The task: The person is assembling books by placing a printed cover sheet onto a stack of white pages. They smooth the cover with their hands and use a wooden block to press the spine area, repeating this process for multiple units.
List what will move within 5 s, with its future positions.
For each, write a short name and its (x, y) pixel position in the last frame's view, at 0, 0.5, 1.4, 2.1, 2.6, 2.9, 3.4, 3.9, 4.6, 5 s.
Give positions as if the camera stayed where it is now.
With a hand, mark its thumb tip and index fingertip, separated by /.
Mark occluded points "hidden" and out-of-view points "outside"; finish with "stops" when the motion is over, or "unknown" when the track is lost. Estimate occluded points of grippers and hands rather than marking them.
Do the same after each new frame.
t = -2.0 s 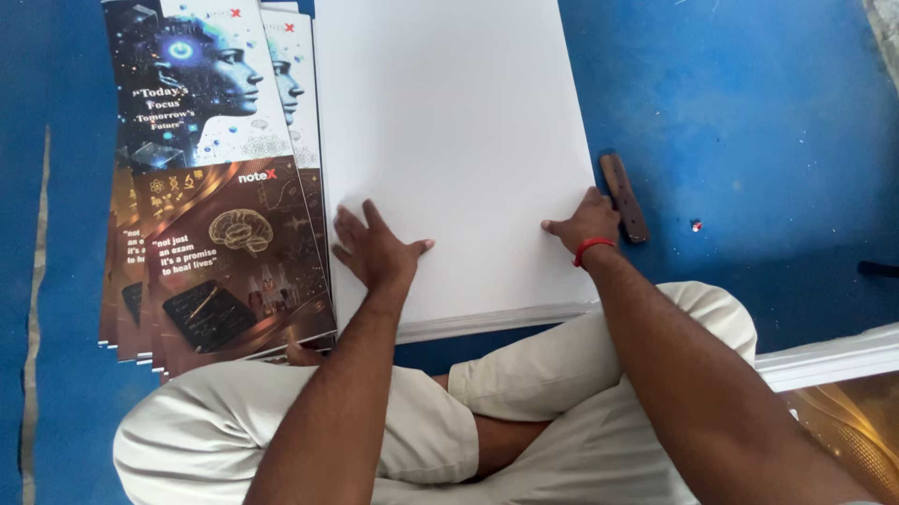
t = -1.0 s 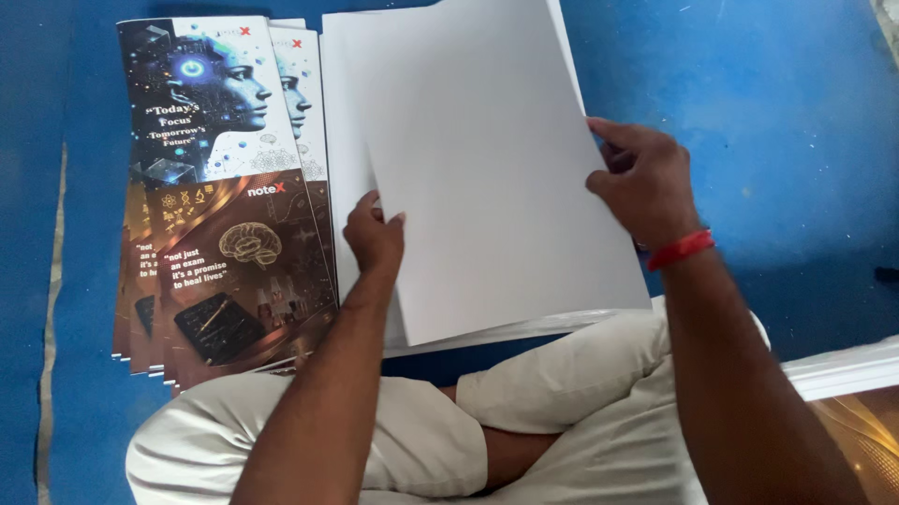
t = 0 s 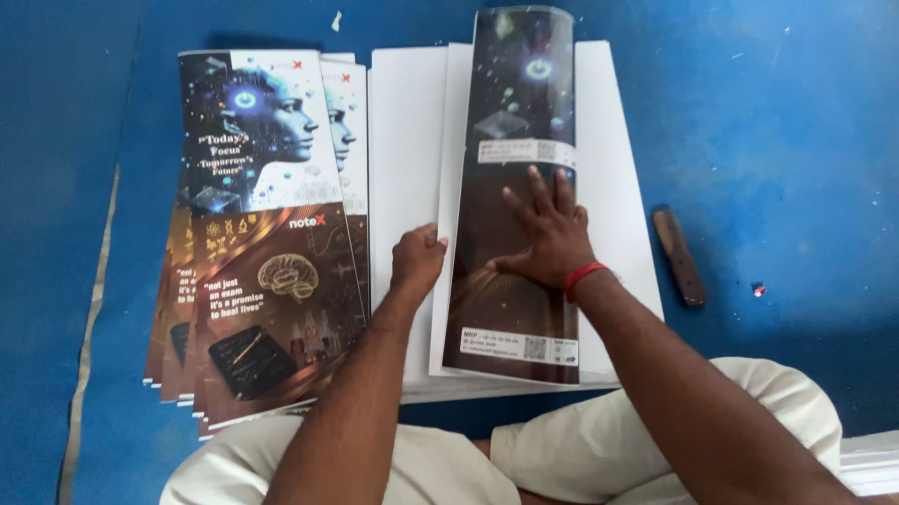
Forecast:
printed cover sheet with white reverse: (513, 194) (500, 200) (496, 197) (502, 202) (500, 199) (496, 195) (493, 206) (499, 213) (495, 215) (484, 208)
left hand: (446, 239)/(435, 225) (442, 244)/(431, 243) (434, 361)/(423, 343) (439, 369)/(444, 363) (440, 373)/(438, 358) (451, 281)/(434, 274) (443, 194)/(438, 193) (444, 196)/(435, 199) (439, 202)/(429, 196) (427, 199)/(422, 196)
right hand: (494, 272)/(507, 192) (470, 275)/(483, 202) (470, 283)/(480, 206) (473, 283)/(480, 210) (470, 280)/(478, 209) (470, 278)/(477, 204) (490, 221)/(508, 172) (499, 174)/(515, 131) (492, 175)/(512, 135) (484, 214)/(500, 155)

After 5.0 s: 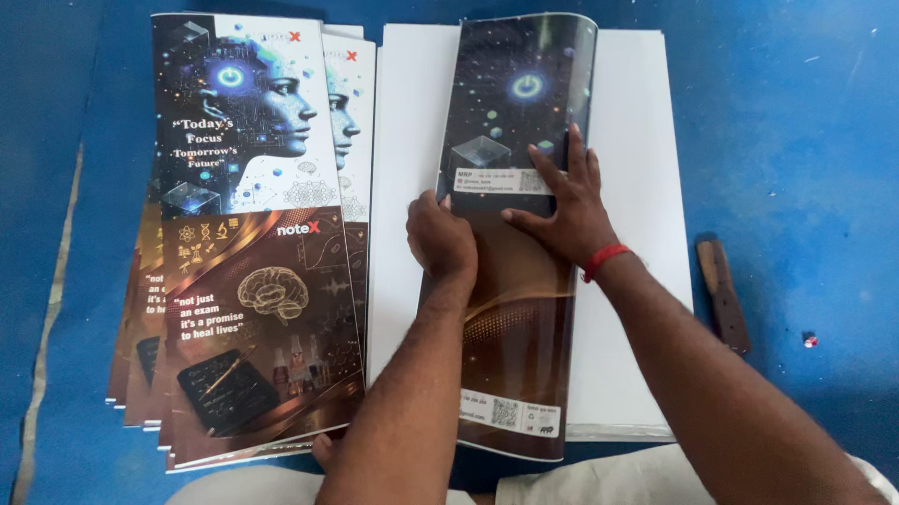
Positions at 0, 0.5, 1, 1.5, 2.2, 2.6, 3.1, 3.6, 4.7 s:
dark wooden block: (722, 295) (722, 295) (722, 295) (722, 295) (722, 295) (722, 295) (722, 295) (718, 272) (557, 205)
left hand: (443, 203)/(438, 198) (440, 202)/(415, 197) (437, 209)/(409, 202) (427, 199)/(408, 189) (423, 196)/(411, 184) (475, 217)/(477, 196) (478, 221)/(485, 188) (475, 222)/(485, 188) (489, 228)/(491, 198)
right hand: (509, 226)/(532, 156) (495, 247)/(502, 160) (502, 288)/(481, 201) (496, 287)/(482, 202) (497, 287)/(483, 203) (497, 277)/(483, 198) (573, 211)/(569, 185) (703, 270)/(719, 255) (525, 225)/(519, 197)

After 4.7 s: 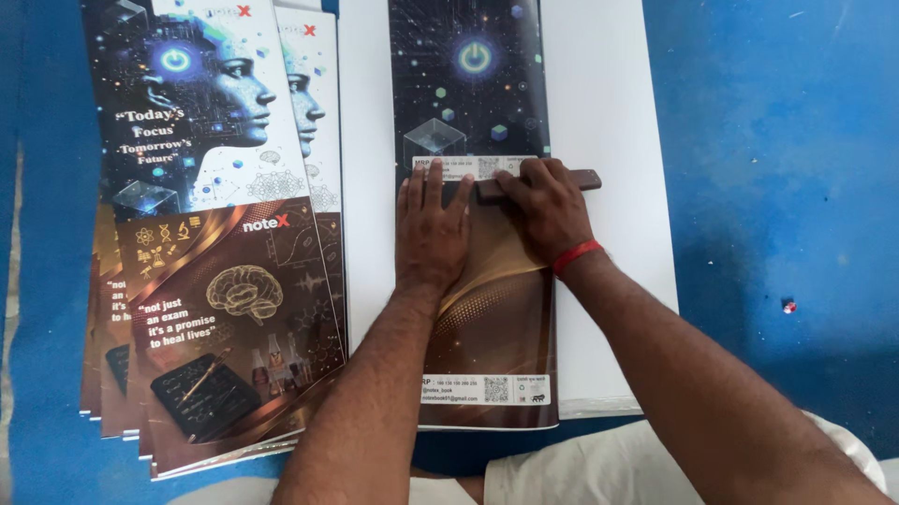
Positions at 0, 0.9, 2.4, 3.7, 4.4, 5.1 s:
dark wooden block: (538, 185) (548, 266) (551, 368) (575, 376) (580, 229) (585, 145)
right hand: (505, 205)/(498, 175) (514, 275)/(507, 249) (522, 390)/(511, 346) (547, 378)/(528, 350) (560, 232)/(546, 210) (560, 155)/(560, 140)

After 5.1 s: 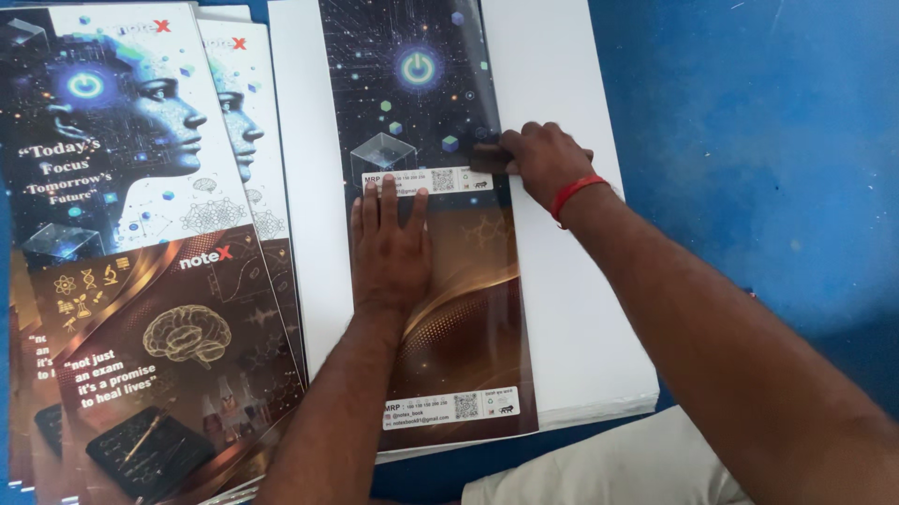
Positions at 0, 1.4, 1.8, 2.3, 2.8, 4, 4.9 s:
printed cover sheet with white reverse: (433, 213) (431, 208) (429, 206) (431, 201) (429, 198) (430, 191) (433, 191)
dark wooden block: (531, 157) (520, 114) (519, 109) (520, 108) stops
left hand: (424, 229)/(418, 189) (423, 225)/(418, 185) (422, 224)/(418, 184) (423, 221)/(419, 181) (424, 217)/(419, 178) stops
right hand: (511, 167)/(509, 152) (501, 123)/(494, 103) (500, 116)/(495, 96) (501, 109)/(493, 94) (505, 100)/(496, 87) (498, 106)/(492, 86) (499, 105)/(495, 83)

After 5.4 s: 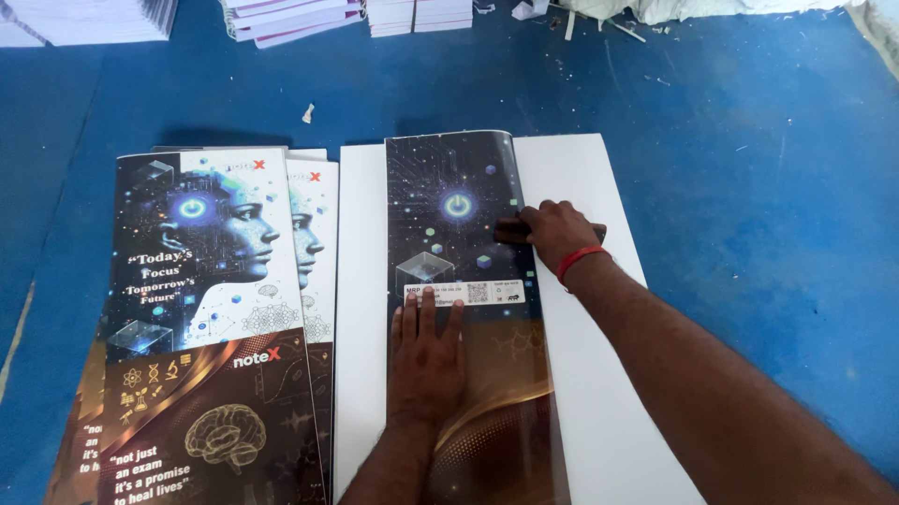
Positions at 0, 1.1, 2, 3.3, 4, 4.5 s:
dark wooden block: (549, 231) (541, 153) (540, 143) (534, 215) (537, 411) (542, 425)
left hand: (459, 337)/(455, 300) (463, 330)/(459, 294) (461, 329)/(459, 293) (461, 331)/(457, 293) (460, 330)/(458, 293) (478, 332)/(459, 297)
right hand: (532, 232)/(526, 218) (522, 158)/(523, 144) (521, 143)/(524, 135) (525, 218)/(523, 204) (514, 421)/(510, 391) (533, 389)/(533, 388)

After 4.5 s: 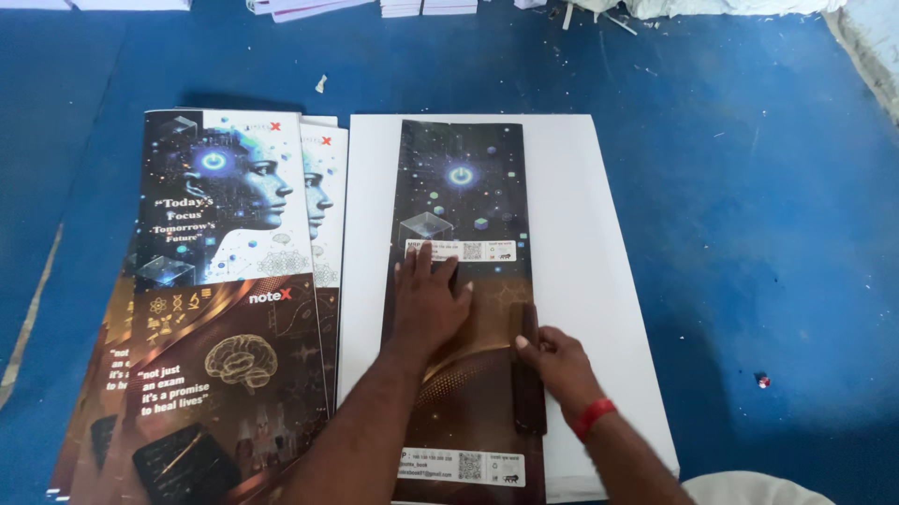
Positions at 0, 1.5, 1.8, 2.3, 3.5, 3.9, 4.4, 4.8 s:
printed cover sheet with white reverse: (461, 281) (218, 287) (249, 295) stops
dark wooden block: (527, 369) (537, 353) (548, 348) (543, 347) (657, 330) (657, 330) hidden hidden
cover sheet with white reverse: (579, 281) (579, 281) (579, 281) (579, 281) (579, 281) (579, 281) (479, 296) (486, 292)
left hand: (470, 290)/(453, 260) (183, 271)/(132, 266) (289, 274)/(244, 239) (470, 369)/(450, 288) stops
right hand: (519, 340)/(519, 342) (518, 335)/(525, 329) (532, 350)/(544, 323) (531, 348)/(546, 321) (531, 347)/(537, 297) (561, 326)/(633, 285) (612, 298)/(643, 285) (629, 281)/(657, 265)

